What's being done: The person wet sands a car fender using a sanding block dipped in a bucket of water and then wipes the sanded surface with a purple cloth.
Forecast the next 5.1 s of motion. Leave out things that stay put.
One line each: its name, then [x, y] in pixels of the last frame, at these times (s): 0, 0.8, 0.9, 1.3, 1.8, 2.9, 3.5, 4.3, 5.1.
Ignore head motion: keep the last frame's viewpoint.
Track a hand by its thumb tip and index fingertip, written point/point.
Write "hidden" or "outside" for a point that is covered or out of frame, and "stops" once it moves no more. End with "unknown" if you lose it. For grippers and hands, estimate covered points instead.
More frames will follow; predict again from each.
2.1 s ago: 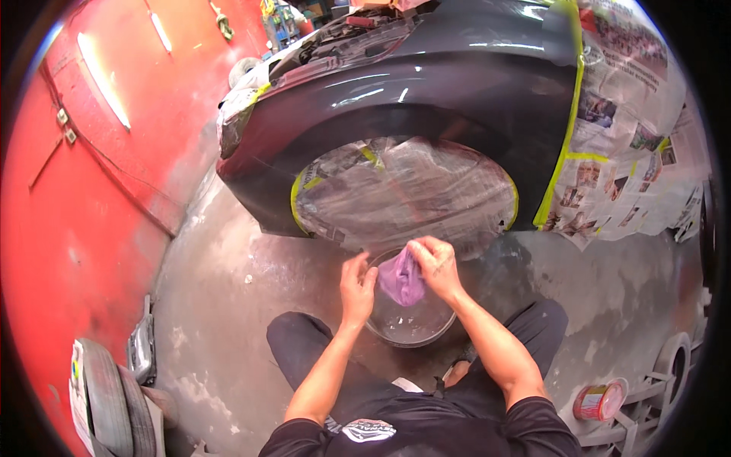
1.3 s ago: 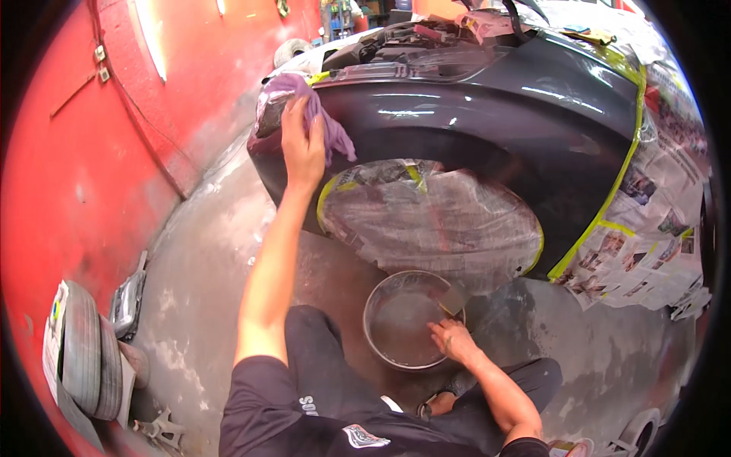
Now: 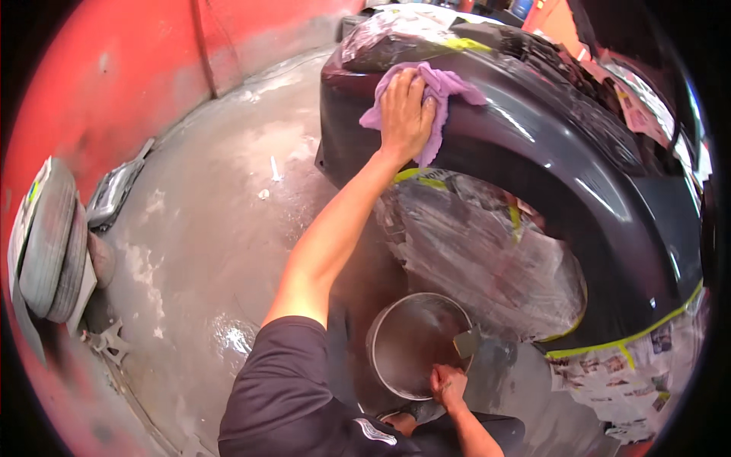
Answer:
purple cloth: [420, 105] [318, 84] [347, 110] [312, 88] [383, 154] [323, 177] [610, 227] [677, 202] [626, 284]
left hand: [427, 97]/[416, 78] [322, 73]/[322, 67] [355, 105]/[344, 95] [332, 90]/[319, 80] [405, 155]/[398, 149] [345, 170]/[342, 167] [599, 248]/[614, 227] [687, 232]/[699, 204] [612, 300]/[626, 287]
right hand: [434, 372]/[435, 367] [434, 383]/[434, 378] [436, 379]/[436, 375] [435, 382]/[436, 380] [436, 377]/[438, 378] [431, 375]/[434, 374] [417, 370]/[420, 370] [409, 363]/[411, 363] [412, 361]/[412, 360]

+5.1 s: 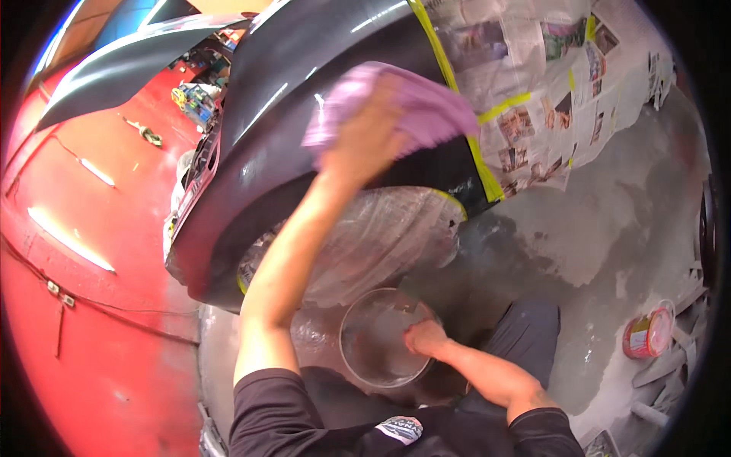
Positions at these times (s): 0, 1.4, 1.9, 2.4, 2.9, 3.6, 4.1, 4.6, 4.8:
purple cloth: [388, 112] [433, 165] [496, 207] [485, 204] [243, 211] [218, 144] [172, 211] [344, 330] [385, 357]
left hand: [404, 136]/[395, 111] [344, 334]/[327, 319] [349, 347]/[334, 335] [353, 351]/[336, 338] [366, 343]/[347, 329] [367, 334]/[350, 323] [364, 335]/[348, 324] [360, 332]/[348, 323] [357, 333]/[346, 325]
right hand: [414, 344]/[415, 342] [408, 181]/[422, 156] [497, 204]/[497, 201] [481, 196]/[482, 195] [269, 227]/[243, 212] [237, 138]/[245, 128] [182, 216]/[177, 210] [349, 326]/[337, 320] [392, 352]/[377, 345]

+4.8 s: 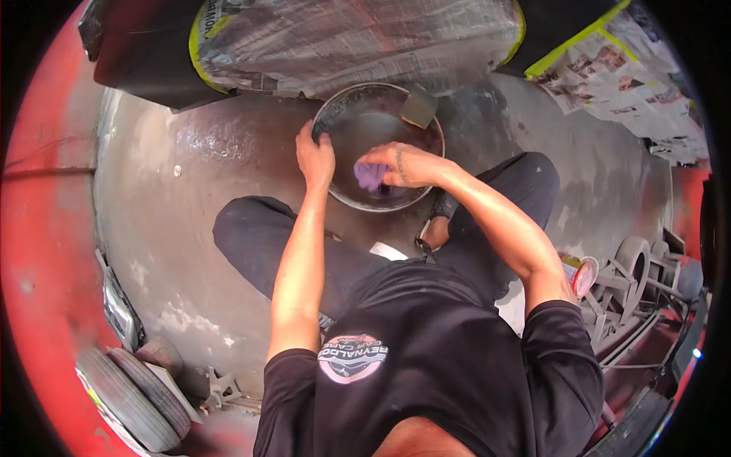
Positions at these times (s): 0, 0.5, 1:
purple cloth: [370, 174] [387, 181] [387, 181]
gray and yellow sanding block: [418, 109] [414, 111] [379, 148]
right hand: [383, 169]/[362, 154] [428, 131]/[410, 103] [399, 165]/[380, 146]

